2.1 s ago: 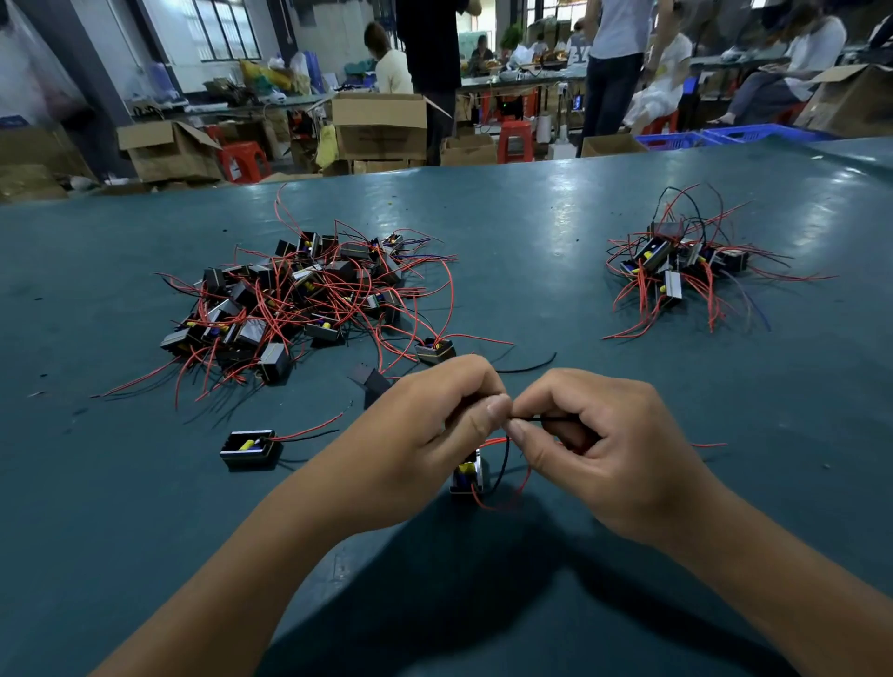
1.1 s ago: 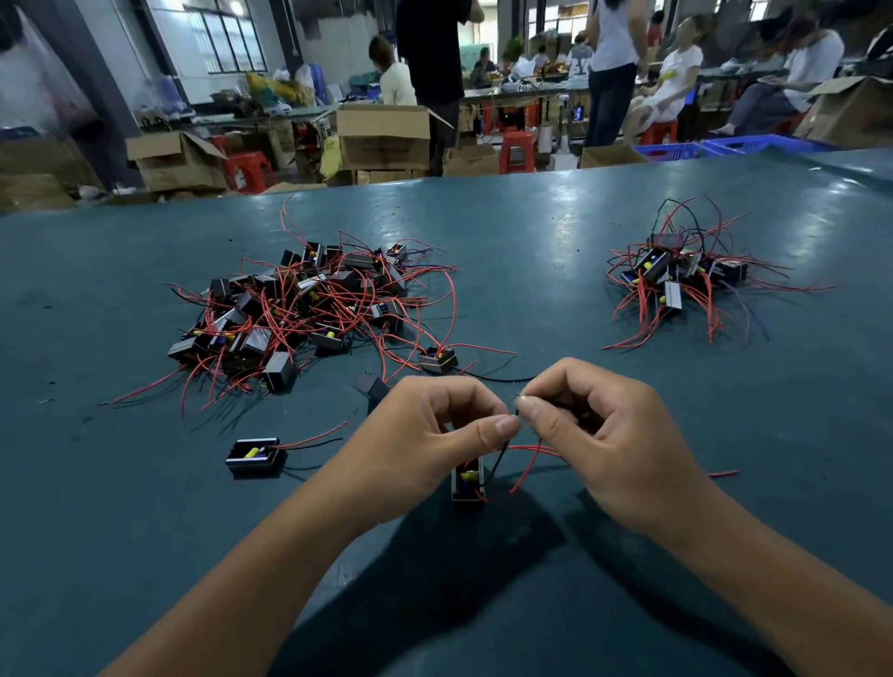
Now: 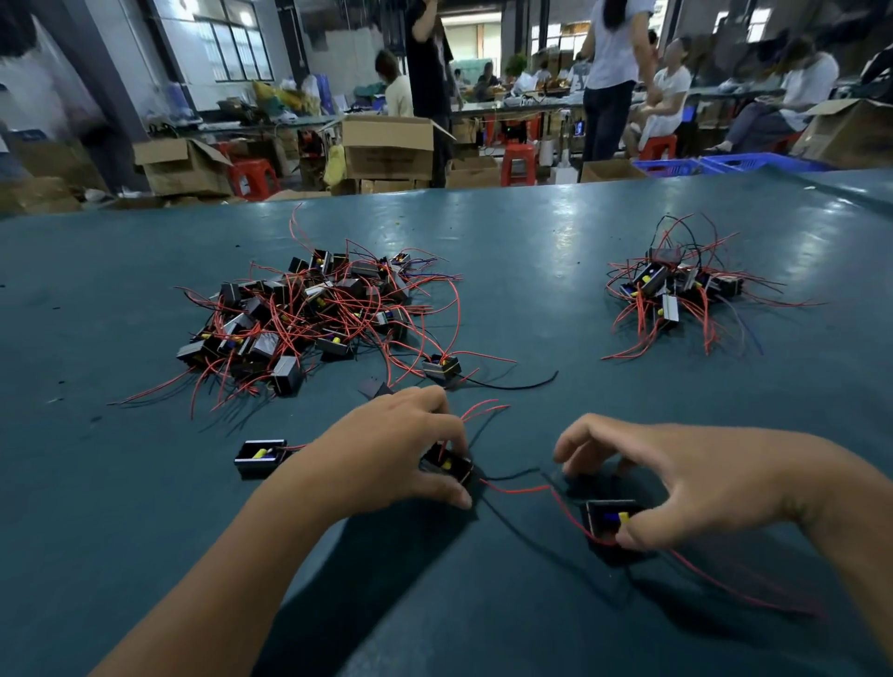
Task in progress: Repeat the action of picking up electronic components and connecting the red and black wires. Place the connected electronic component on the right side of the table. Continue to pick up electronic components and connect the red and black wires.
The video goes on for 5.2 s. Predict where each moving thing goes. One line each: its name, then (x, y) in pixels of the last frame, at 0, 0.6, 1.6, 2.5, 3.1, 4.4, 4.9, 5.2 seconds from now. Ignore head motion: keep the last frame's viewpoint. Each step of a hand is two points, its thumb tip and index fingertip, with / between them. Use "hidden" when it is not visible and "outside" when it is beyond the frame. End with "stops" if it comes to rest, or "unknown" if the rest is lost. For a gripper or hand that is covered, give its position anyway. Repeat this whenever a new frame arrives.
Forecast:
black electronic component with red and black wires: (449, 462) (497, 437) (635, 259) (598, 301) stops
black electronic component with red and black wires: (611, 522) (549, 419) (675, 249) (691, 336) stops
black electronic component with red and black wires: (261, 456) (261, 456) (261, 456) (302, 450) (325, 446) (215, 443) stops
black electronic component with red and black wires: (377, 391) (377, 391) (377, 391) (377, 391) (377, 391) (390, 358) (464, 408) (467, 404)
left hand: (474, 505)/(472, 453) (514, 425)/(501, 431) (522, 433)/(529, 397) (321, 379)/(321, 383) (337, 461)/(336, 438) (414, 374)/(415, 343) (482, 433)/(482, 396) (472, 399)/(471, 377)
right hand: (617, 543)/(558, 460) (529, 411)/(530, 395) (638, 213)/(660, 234) (485, 414)/(502, 429) (482, 412)/(496, 426) (484, 420)/(496, 426) (469, 433)/(487, 452) (471, 433)/(475, 448)

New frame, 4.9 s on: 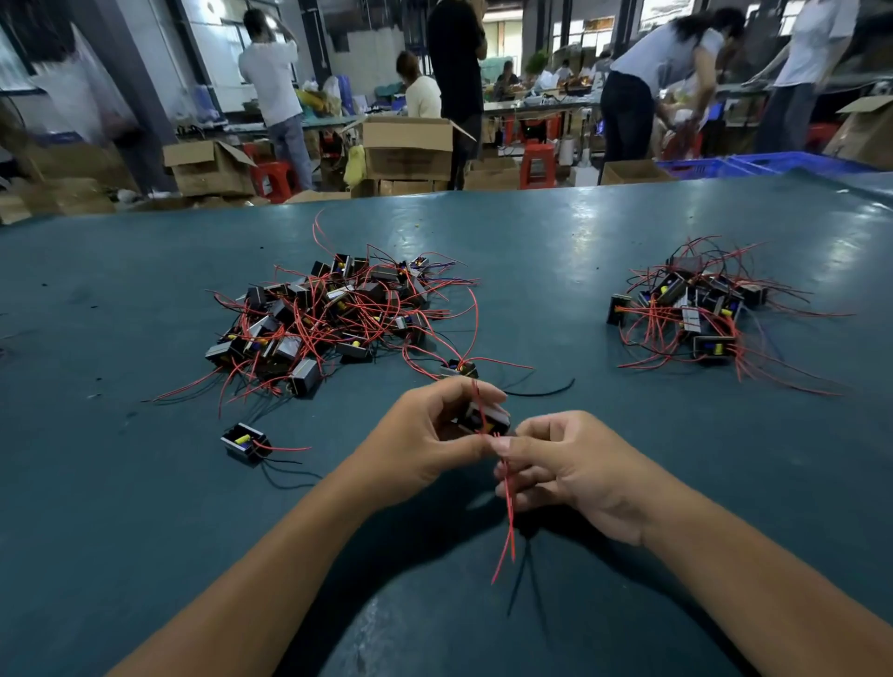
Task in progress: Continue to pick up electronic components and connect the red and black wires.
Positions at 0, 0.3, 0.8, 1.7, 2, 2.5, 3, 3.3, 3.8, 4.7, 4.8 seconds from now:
black electronic component with red and black wires: (483, 417) (486, 415) (492, 413) (430, 413) (411, 399) (415, 396) (419, 414) (396, 406) (386, 399) stops
black electronic component with red and black wires: (459, 370) (459, 370) (459, 370) (459, 370) (459, 370) (458, 351) (478, 334) (478, 334) (493, 343) (494, 298) (502, 302)
loose black wire: (536, 394) (536, 394) (536, 394) (536, 394) (476, 377) hidden hidden hidden (515, 331) stops
left hand: (500, 442)/(500, 405) (491, 408)/(490, 386) (475, 393)/(499, 386) (424, 388)/(429, 387) (398, 384)/(411, 374) (408, 385)/(421, 379) (417, 391)/(432, 394) (390, 386)/(403, 389) (345, 329)/(354, 317) (478, 399)/(480, 397) (477, 397)/(477, 396)
right hand: (488, 442)/(505, 461) (489, 442)/(494, 457) (484, 438)/(481, 456) (517, 419)/(515, 443) (491, 379)/(495, 393) (469, 367)/(484, 357) (529, 389)/(543, 361) (479, 420)/(504, 405) (501, 409)/(519, 386) (536, 422)/(519, 368) (541, 420)/(523, 369)

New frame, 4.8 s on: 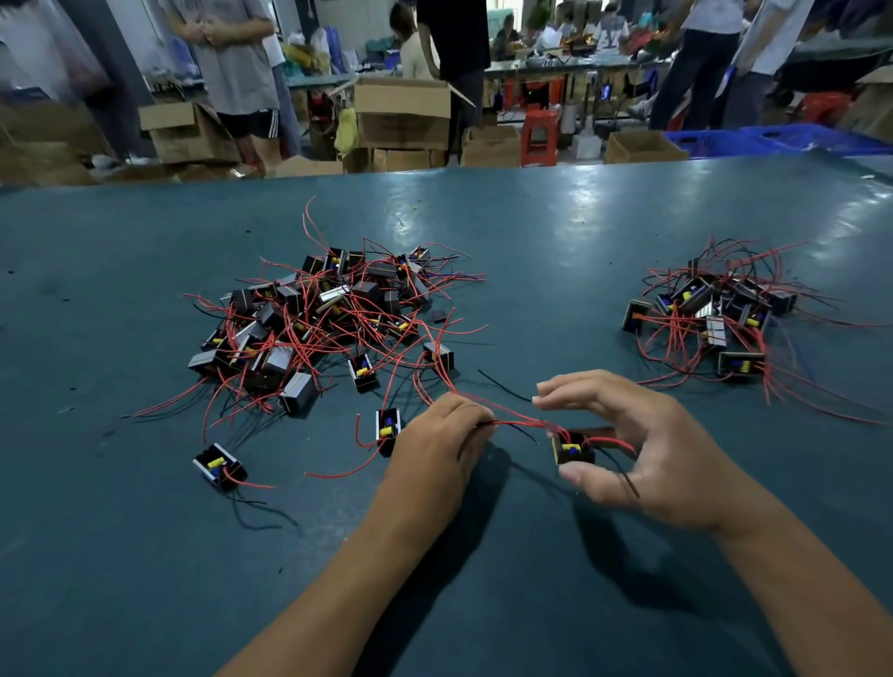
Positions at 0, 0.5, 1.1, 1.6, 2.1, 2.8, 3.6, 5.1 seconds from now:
black electronic component with red and black wires: (388, 429) (388, 429) (388, 429) (388, 429) (380, 422) (353, 335) (453, 493) (443, 500)
black electronic component with red and black wires: (572, 448) (663, 376) (594, 448) (583, 470) (575, 465) (577, 453) (588, 452) (581, 461)
small silver component with red wires: hidden hidden (505, 289) (457, 399) stops
left hand: (488, 426)/(488, 424) (485, 420)/(481, 423) (486, 281)/(491, 285) (376, 336)/(368, 314) (399, 421)/(360, 402) (363, 344)/(358, 322) (492, 498)/(476, 480) (469, 458)/(459, 470)
right hand: (565, 469)/(545, 408) (619, 376)/(619, 344) (541, 455)/(577, 438) (549, 489)/(551, 445) (543, 474)/(561, 449) (545, 457)/(571, 447) (556, 459)/(574, 440) (571, 472)/(554, 447)

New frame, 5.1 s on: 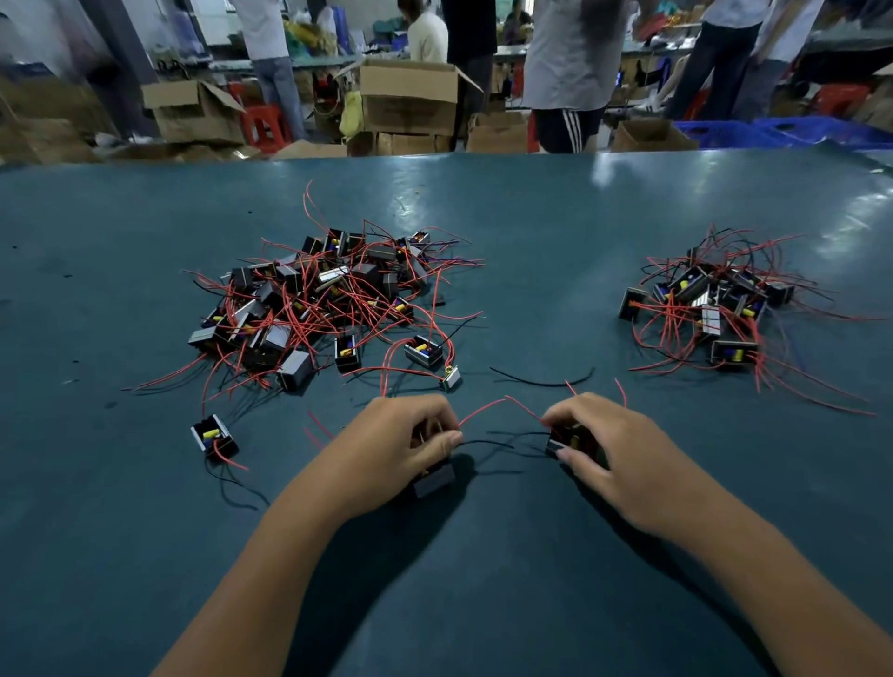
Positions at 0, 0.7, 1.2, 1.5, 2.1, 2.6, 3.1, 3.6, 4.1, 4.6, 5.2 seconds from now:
black electronic component with red and black wires: (433, 475) (457, 491) (459, 471) (445, 501) (423, 458) hidden hidden hidden hidden hidden hidden
black electronic component with red and black wires: (569, 441) (589, 422) (589, 422) (552, 425) (572, 436) (570, 447) (569, 458) hidden hidden hidden hidden
left hand: (460, 436)/(450, 447) (455, 436)/(447, 447) (461, 421)/(456, 436) (473, 451)/(463, 460) (451, 425)/(449, 432) (473, 423)/(479, 412) (499, 440)/(494, 441) (503, 436)/(498, 443) (503, 469)/(494, 448) (501, 425)/(496, 434) (503, 425)/(501, 432)
right hand: (560, 452)/(543, 428) (517, 477)/(522, 484) (527, 456)/(525, 459) (550, 444)/(543, 400) (551, 440)/(542, 417) (521, 448)/(534, 447) (532, 447)/(533, 442) (528, 450)/(534, 454) (534, 435)/(539, 443) (532, 430)/(526, 432) (524, 426)/(525, 427)

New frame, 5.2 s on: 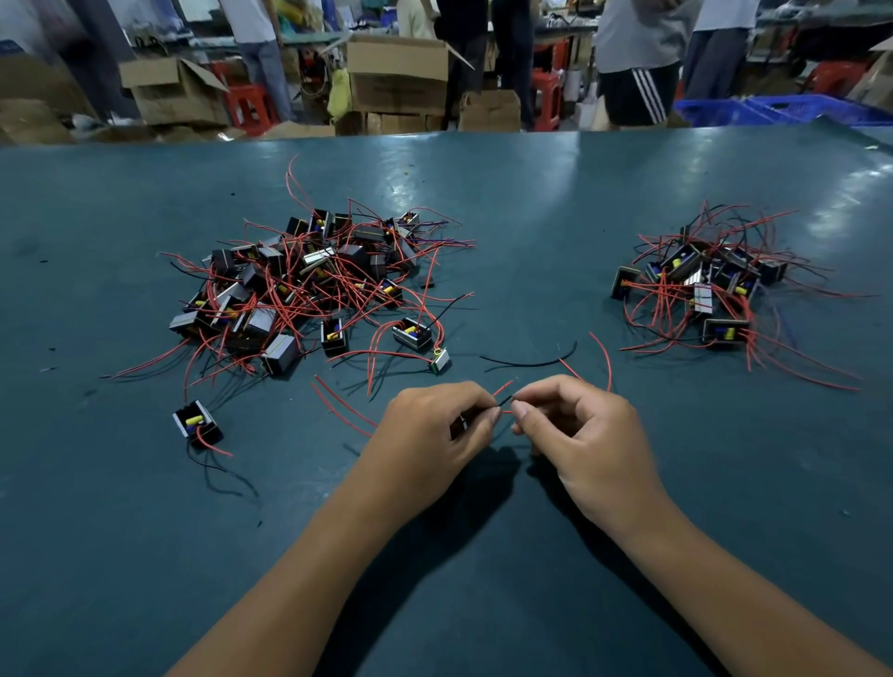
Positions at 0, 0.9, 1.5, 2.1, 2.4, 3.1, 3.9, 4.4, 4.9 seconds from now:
left hand: (492, 406)/(489, 413) (503, 392)/(498, 377) (510, 398)/(494, 422) (493, 399)/(495, 425) (495, 421)/(501, 412) (503, 408)/(492, 433) (498, 421)/(498, 415) (501, 422)/(492, 435) (483, 386)/(480, 391)
right hand: (513, 407)/(514, 407) (515, 403)/(517, 410) (512, 422)/(511, 429) (512, 419)/(512, 422) (515, 421)/(512, 423) (520, 419)/(517, 419) (515, 425)/(512, 425) (512, 428)/(512, 432) (498, 449)/(508, 450)

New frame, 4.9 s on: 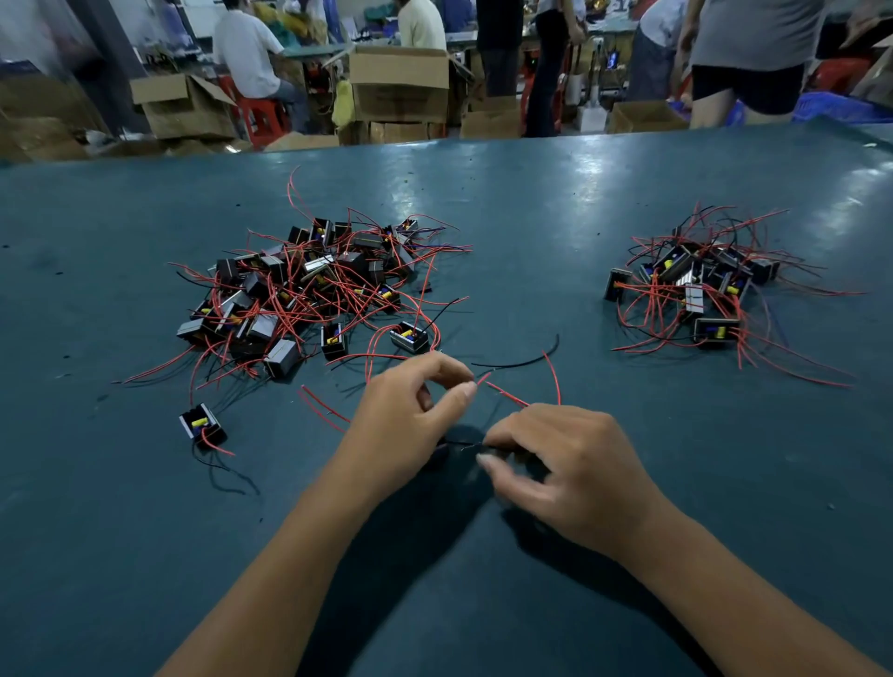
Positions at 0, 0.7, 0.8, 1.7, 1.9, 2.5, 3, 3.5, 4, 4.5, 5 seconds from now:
left hand: (473, 386)/(470, 390) (463, 397)/(474, 393) (467, 396)/(474, 395) (488, 391)/(485, 403) (502, 400)/(501, 405) (505, 393)/(501, 415) (505, 392)/(509, 418) (515, 398)/(513, 428) (521, 412)/(528, 429) (510, 409)/(522, 388) (498, 412)/(512, 406)
right hand: (486, 445)/(497, 447) (497, 453)/(492, 448) (502, 453)/(501, 456) (537, 389)/(528, 404) (549, 383)/(540, 390) (534, 385)/(522, 392) (526, 390)/(514, 398) (520, 390)/(515, 396) (524, 387)/(526, 399) (511, 414)/(516, 426) (515, 431)/(518, 441)

